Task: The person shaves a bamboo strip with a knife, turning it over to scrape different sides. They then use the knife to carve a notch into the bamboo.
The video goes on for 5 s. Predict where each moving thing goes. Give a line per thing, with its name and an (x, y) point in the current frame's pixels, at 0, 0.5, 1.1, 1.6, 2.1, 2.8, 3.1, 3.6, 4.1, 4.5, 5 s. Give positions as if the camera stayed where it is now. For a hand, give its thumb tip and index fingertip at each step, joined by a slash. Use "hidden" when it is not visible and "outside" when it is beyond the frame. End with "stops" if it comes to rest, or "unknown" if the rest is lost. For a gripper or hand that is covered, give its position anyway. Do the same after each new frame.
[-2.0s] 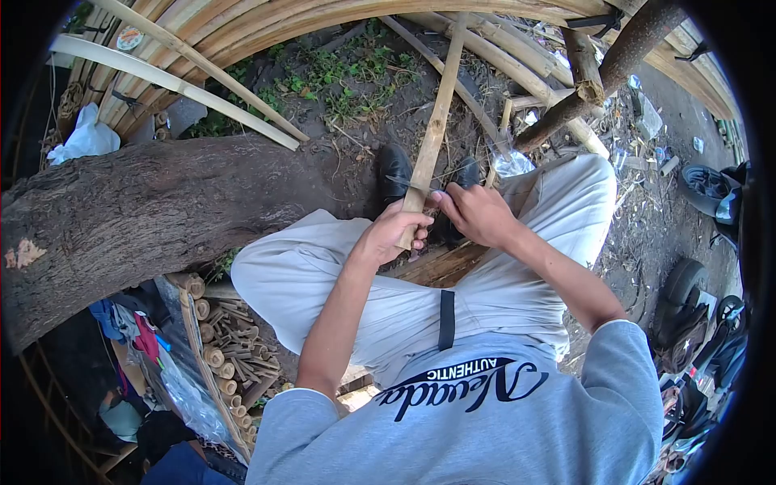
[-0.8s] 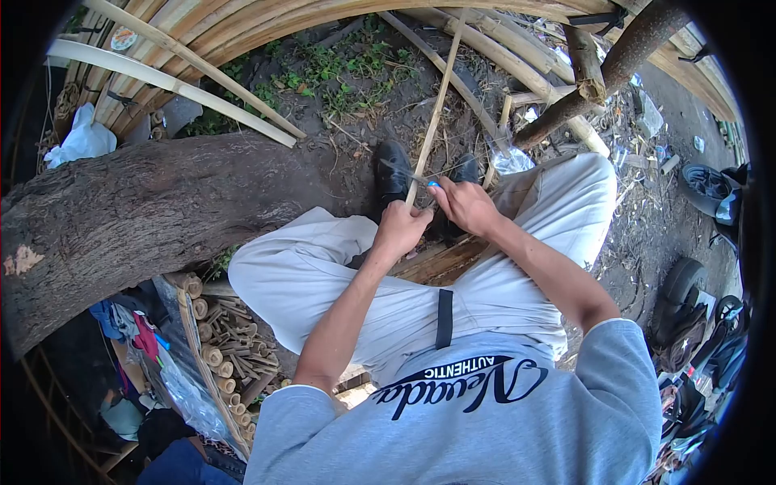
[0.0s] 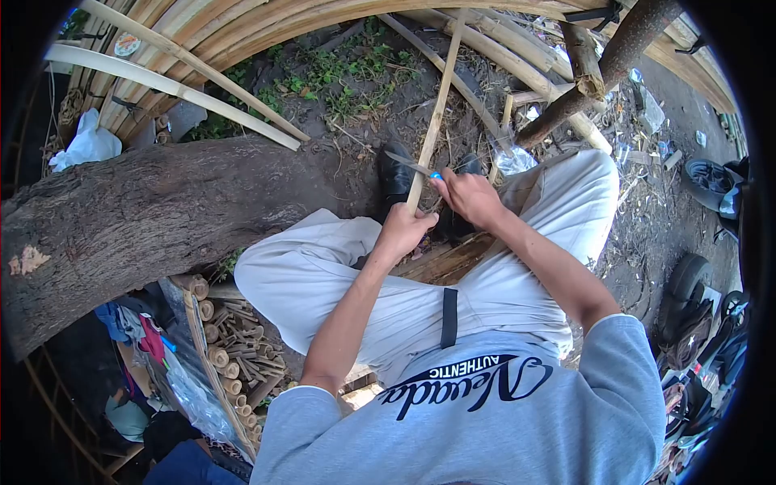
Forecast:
knife with blue handle: (428, 172) (420, 201) (419, 197) (415, 194) (432, 166) (440, 158) (421, 178) (424, 192) (427, 187) stops
left hand: (435, 217)/(424, 226) (444, 213)/(432, 219) (439, 213)/(429, 219) (432, 208)/(427, 211) (434, 218)/(421, 226) (442, 219)/(427, 231) (429, 210)/(415, 225) (427, 215)/(413, 231) (419, 212)/(406, 214) (412, 211)/(401, 212) (413, 213)/(401, 211)
right hand: (434, 183)/(451, 184) (429, 209)/(443, 205) (428, 208)/(441, 206) (422, 204)/(440, 200) (437, 175)/(452, 176) (438, 175)/(453, 178) (431, 189)/(446, 186) (433, 197)/(448, 193) stops

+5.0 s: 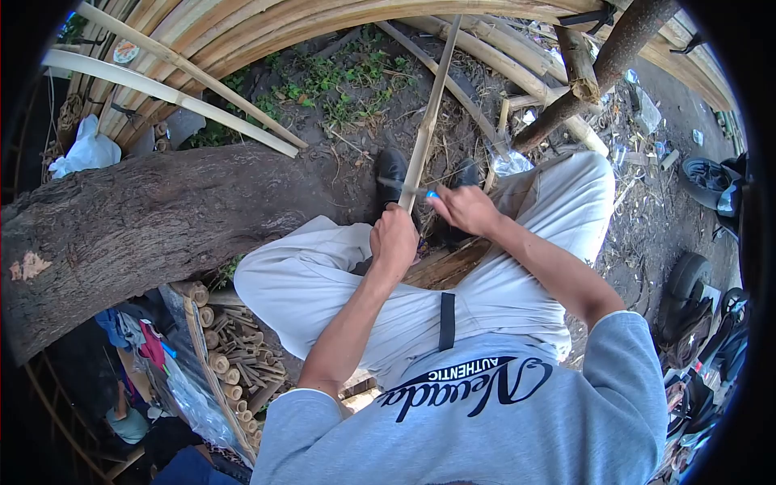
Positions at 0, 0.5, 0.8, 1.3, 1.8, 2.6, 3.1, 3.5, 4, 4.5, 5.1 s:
knife with blue handle: (424, 192) (428, 173) (424, 181) (424, 172) (427, 170) (424, 173) (411, 195) (422, 173) (419, 183) (412, 199) (419, 175)
left hand: (410, 219)/(398, 217) (419, 222)/(408, 224) (432, 220)/(424, 221) (424, 207)/(431, 200) (419, 203)/(434, 203) (419, 194)/(413, 214) (421, 193)/(417, 205) (418, 194)/(415, 202) (419, 195)/(417, 202) (419, 187)/(418, 197) (416, 194)/(415, 205)
right hand: (431, 200)/(447, 198) (434, 183)/(447, 186) (431, 189)/(443, 193) (434, 179)/(439, 189) (437, 174)/(442, 182) (432, 181)/(444, 183) (420, 201)/(431, 204) (425, 188)/(440, 191) (425, 191)/(442, 191) (422, 204)/(434, 204) (424, 184)/(439, 187)

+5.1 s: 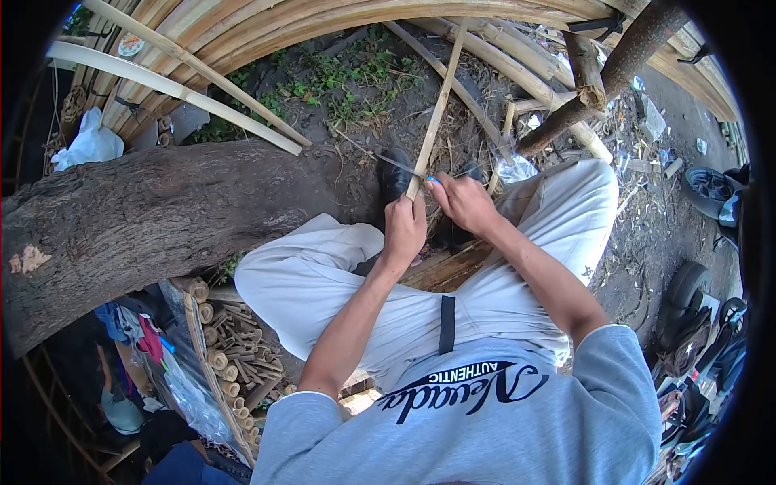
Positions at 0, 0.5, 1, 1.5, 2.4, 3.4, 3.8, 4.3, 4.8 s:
knife with blue handle: (423, 177) (422, 177) (422, 178) (415, 192) (427, 169) (414, 195) (428, 167) (428, 169) (419, 195)
right hand: (428, 186)/(443, 190) (425, 192)/(438, 197) (429, 187)/(442, 193) (424, 195)/(433, 195) (433, 179)/(447, 184) (421, 204)/(430, 201) (433, 176)/(444, 180) (431, 180)/(446, 182) (427, 199)/(439, 198)

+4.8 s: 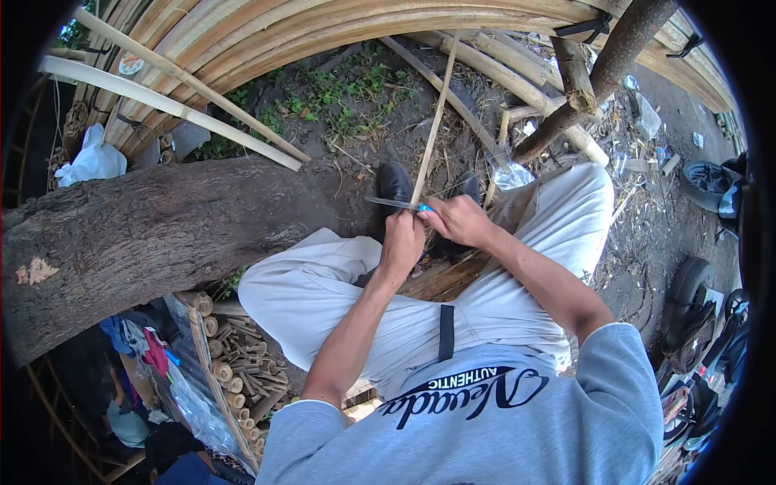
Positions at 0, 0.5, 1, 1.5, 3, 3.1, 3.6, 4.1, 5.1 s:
knife with blue handle: (415, 207) (427, 177) (424, 179) (416, 205) (428, 173) (417, 200) (429, 181) (433, 168) (431, 174)
left hand: (418, 208)/(417, 213) (420, 207)/(419, 214) (417, 203)/(414, 213) (420, 203)/(416, 214) (422, 204)/(418, 215) (421, 203)/(417, 213) (423, 205)/(418, 216) (417, 204)/(413, 215) (415, 205)/(414, 193)
right hand: (422, 212)/(435, 210) (432, 190)/(445, 191) (430, 189)/(443, 194) (422, 214)/(433, 214) (436, 180)/(444, 189) (426, 203)/(436, 206) (437, 189)/(447, 194) (437, 179)/(446, 183) (434, 186)/(447, 191)

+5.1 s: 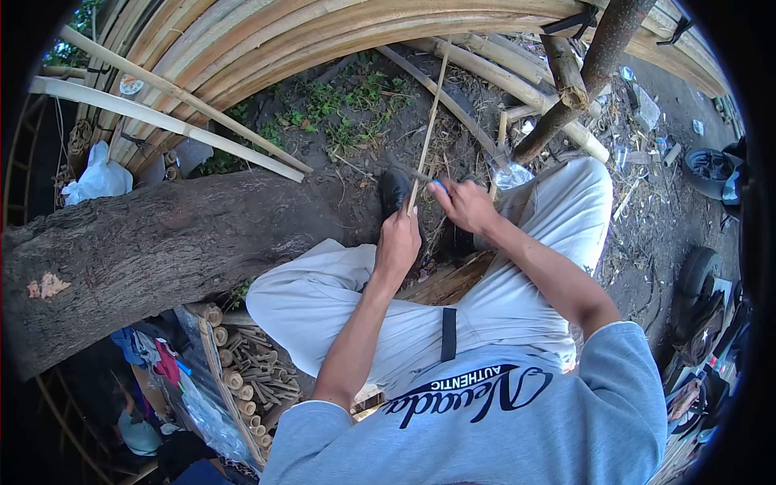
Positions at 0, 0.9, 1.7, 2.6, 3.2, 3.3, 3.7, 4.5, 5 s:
knife with blue handle: (428, 181) (420, 194) (441, 167) (424, 184) (424, 199) (419, 216) (426, 195) (426, 197) (433, 192)
left hand: (413, 211)/(412, 200) (417, 208)/(415, 222) (421, 217)/(417, 225) (388, 201)/(410, 206) (399, 202)/(419, 211) (396, 200)/(416, 210) (393, 200)/(412, 214) (408, 206)/(414, 213) (406, 198)/(416, 218)
right hand: (431, 192)/(445, 196) (424, 205)/(436, 205) (442, 174)/(456, 184) (432, 188)/(441, 200) (431, 205)/(442, 212) (428, 218)/(441, 222) (427, 212)/(440, 215) (431, 202)/(439, 211) (432, 197)/(437, 208)

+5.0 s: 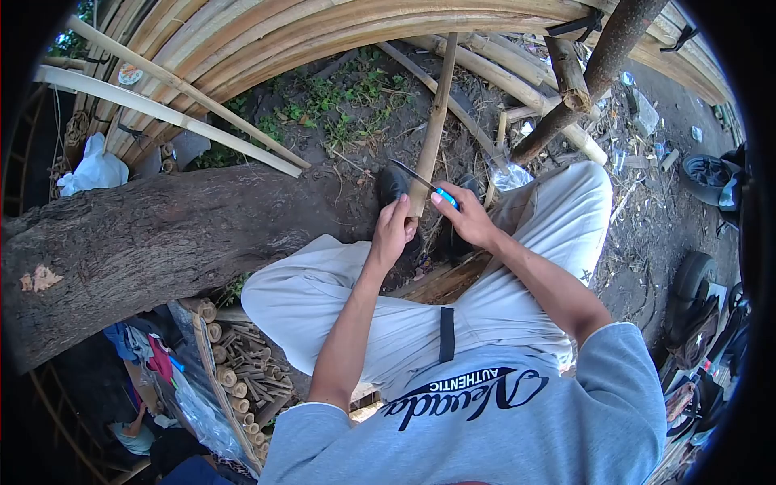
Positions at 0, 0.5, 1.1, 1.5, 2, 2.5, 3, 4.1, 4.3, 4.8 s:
knife with blue handle: (434, 189) (422, 210) (419, 212) (430, 185) (424, 200) (428, 196) (440, 170) (429, 203) (446, 168) (437, 185)
left hand: (406, 195)/(416, 216) (395, 194)/(402, 217) (395, 194)/(401, 213) (398, 198)/(410, 213) (398, 201)/(407, 218) (403, 203)/(412, 221) (392, 204)/(397, 225) (396, 204)/(400, 227) stops
right hand: (433, 195)/(437, 206) (424, 219)/(440, 222) (423, 219)/(439, 222) (429, 190)/(440, 196) (427, 202)/(439, 206) (432, 203)/(445, 208) (440, 179)/(456, 188) (432, 212)/(448, 212) (446, 175)/(459, 186) (435, 199)/(451, 204)

